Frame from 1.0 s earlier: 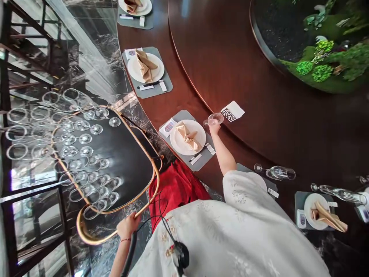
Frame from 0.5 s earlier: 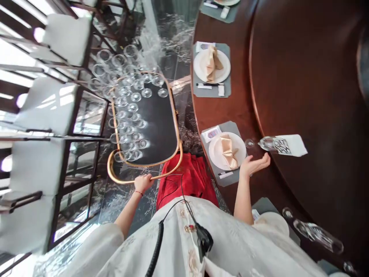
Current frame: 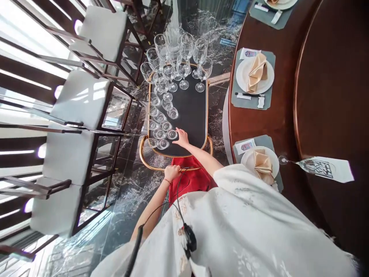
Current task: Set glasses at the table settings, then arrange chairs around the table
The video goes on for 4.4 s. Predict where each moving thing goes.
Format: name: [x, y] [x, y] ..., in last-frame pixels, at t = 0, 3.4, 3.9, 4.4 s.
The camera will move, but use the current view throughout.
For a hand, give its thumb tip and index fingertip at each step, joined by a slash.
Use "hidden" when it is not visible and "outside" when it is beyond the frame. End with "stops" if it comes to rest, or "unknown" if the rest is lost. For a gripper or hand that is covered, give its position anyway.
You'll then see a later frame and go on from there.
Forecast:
black serving cart with gold frame: [180, 112] outside outside outside
small clear glass: [172, 135] [300, 168] stops
tall champagne flute: hidden [301, 84] [315, 63] [315, 63]
left hand: [179, 169]/[178, 170] [191, 48]/[184, 52] [200, 38]/[197, 44] [204, 32]/[198, 39]
right hand: [173, 144]/[175, 128] [291, 80]/[294, 85] [238, 9]/[255, 2] [198, 15]/[203, 8]

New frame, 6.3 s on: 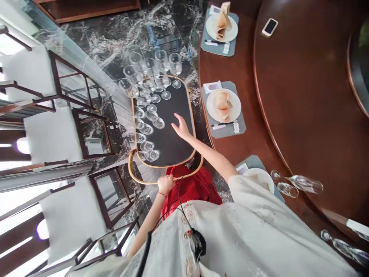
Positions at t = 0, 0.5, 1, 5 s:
black serving cart with gold frame: [164, 123] [163, 109] [158, 93] [168, 5]
tall champagne flute: hidden [149, 82] [265, 92] [267, 93]
left hand: [174, 178]/[172, 181] [169, 163]/[169, 166] [164, 142]/[162, 146] [155, 38]/[150, 45]
right hand: [172, 123]/[174, 114] [145, 88]/[149, 88] [251, 93]/[254, 93] outside

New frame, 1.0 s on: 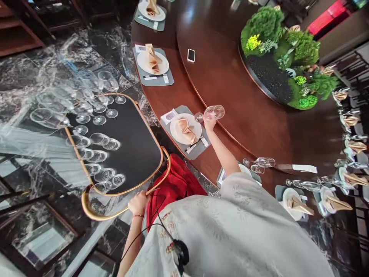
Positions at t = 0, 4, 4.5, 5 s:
black serving cart with gold frame: [115, 146] [83, 47] [85, 30] [88, 15]
tall champagne flute: hidden [164, 28] [184, 56] [174, 32]
left hand: [147, 193]/[145, 197] [83, 89]/[79, 97] unknown
right hand: [202, 115]/[205, 114] [154, 27]/[154, 34] [179, 57]/[181, 59] unknown

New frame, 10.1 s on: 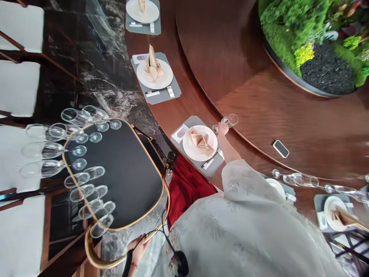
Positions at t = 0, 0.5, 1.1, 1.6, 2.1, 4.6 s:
black serving cart with gold frame: hidden [118, 173] [111, 167] [106, 156] [107, 140] [71, 17]
small clear glass: [99, 192] [99, 192] [64, 193] [85, 175] [223, 147] [202, 80]

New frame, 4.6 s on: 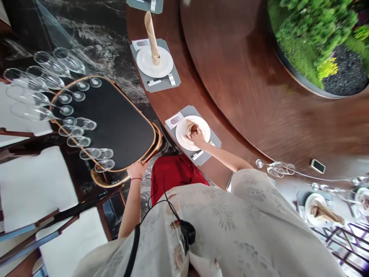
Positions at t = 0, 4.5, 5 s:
tall champagne flute: hidden [206, 98] [194, 89]
right hand: [193, 137]/[192, 136] [197, 86]/[197, 94] unknown

